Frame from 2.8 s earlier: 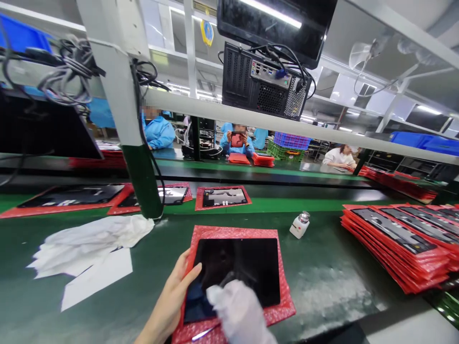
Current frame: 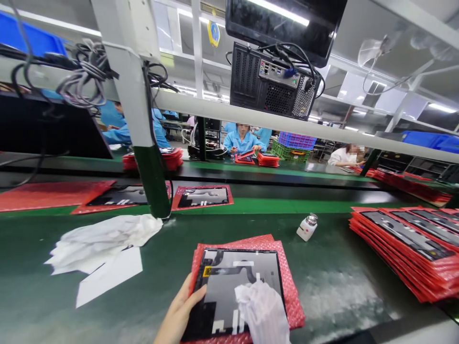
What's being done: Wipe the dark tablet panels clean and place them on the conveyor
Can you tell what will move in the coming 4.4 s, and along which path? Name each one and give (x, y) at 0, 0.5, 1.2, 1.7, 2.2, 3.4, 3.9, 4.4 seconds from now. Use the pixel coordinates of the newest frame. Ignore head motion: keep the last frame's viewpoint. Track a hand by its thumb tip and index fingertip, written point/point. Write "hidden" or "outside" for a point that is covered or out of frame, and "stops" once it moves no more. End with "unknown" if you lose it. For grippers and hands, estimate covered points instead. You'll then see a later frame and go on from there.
white wiping cloth: (245, 294) (278, 248) (253, 257) (268, 267) (285, 278) (244, 271) (224, 249) (262, 283)
dark tablet panel: (233, 291) (248, 226) (248, 194) stops
dark tablet panel: hidden (237, 265) (237, 265) (238, 276) (242, 278) (240, 262) (240, 280) (236, 280)
red bubble wrap sleeve: (242, 291) (244, 228) (250, 196) stops
left hand: (206, 278)/(203, 262) (227, 215)/(226, 206) (226, 191)/(224, 192) (205, 265)/(197, 276) (203, 255)/(197, 269) (207, 260)/(213, 256) (209, 275)/(205, 258) (211, 275)/(206, 258)
right hand: (244, 292)/(237, 287) (279, 250)/(271, 250) (255, 254)/(251, 257) unknown

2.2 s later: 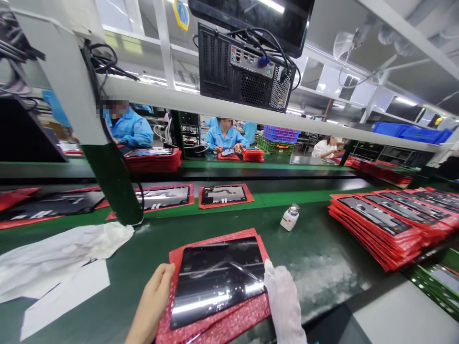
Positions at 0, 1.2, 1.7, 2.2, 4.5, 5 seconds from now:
white wiping cloth: (269, 270) (224, 271) (205, 251) (247, 278) (182, 298) (221, 294)
dark tablet panel: (219, 279) (214, 263) (217, 281) (212, 282) (206, 193) (206, 193)
left hand: (179, 261)/(174, 276) (186, 264)/(194, 259) (187, 280)/(185, 262) (190, 280)/(186, 262) (181, 273)/(177, 261) (191, 265)/(192, 260)
right hand: (265, 277)/(259, 266) (224, 279)/(211, 277) (208, 251)/(202, 245) (254, 287)/(244, 273) (222, 269)/(225, 258) (229, 296)/(223, 292)

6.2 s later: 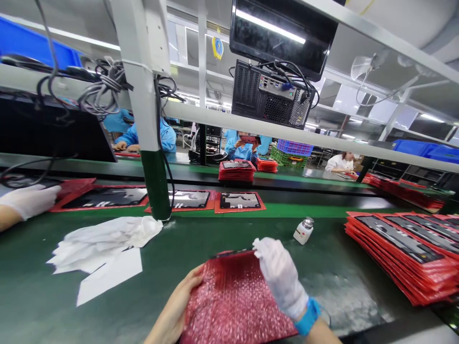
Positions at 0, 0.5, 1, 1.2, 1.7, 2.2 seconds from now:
white wiping cloth: (259, 247) (259, 271) (260, 292) (260, 298) (263, 290) (292, 279)
dark tablet panel: (233, 254) (231, 289) (232, 286) (233, 289) (233, 285) (239, 273)
red bubble wrap sleeve: (235, 298) (235, 298) (235, 298) (235, 298) (235, 298) (250, 269)
left hand: (208, 277)/(210, 264) (210, 277)/(207, 262) (207, 278)/(203, 267) (210, 278)/(205, 266) (207, 276)/(203, 264) (216, 263)/(213, 249)

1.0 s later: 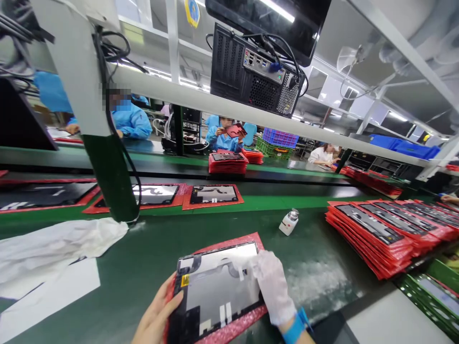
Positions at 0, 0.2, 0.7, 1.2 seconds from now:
white wiping cloth: (245, 289) (246, 295) (248, 286) (278, 272)
dark tablet panel: (215, 290) (216, 293) (216, 288) (223, 273)
red bubble wrap sleeve: (221, 291) (221, 291) (221, 291) (235, 273)
left hand: (184, 287)/(180, 272) (188, 287)/(183, 272) (184, 284)/(181, 269) (196, 267)/(192, 251)

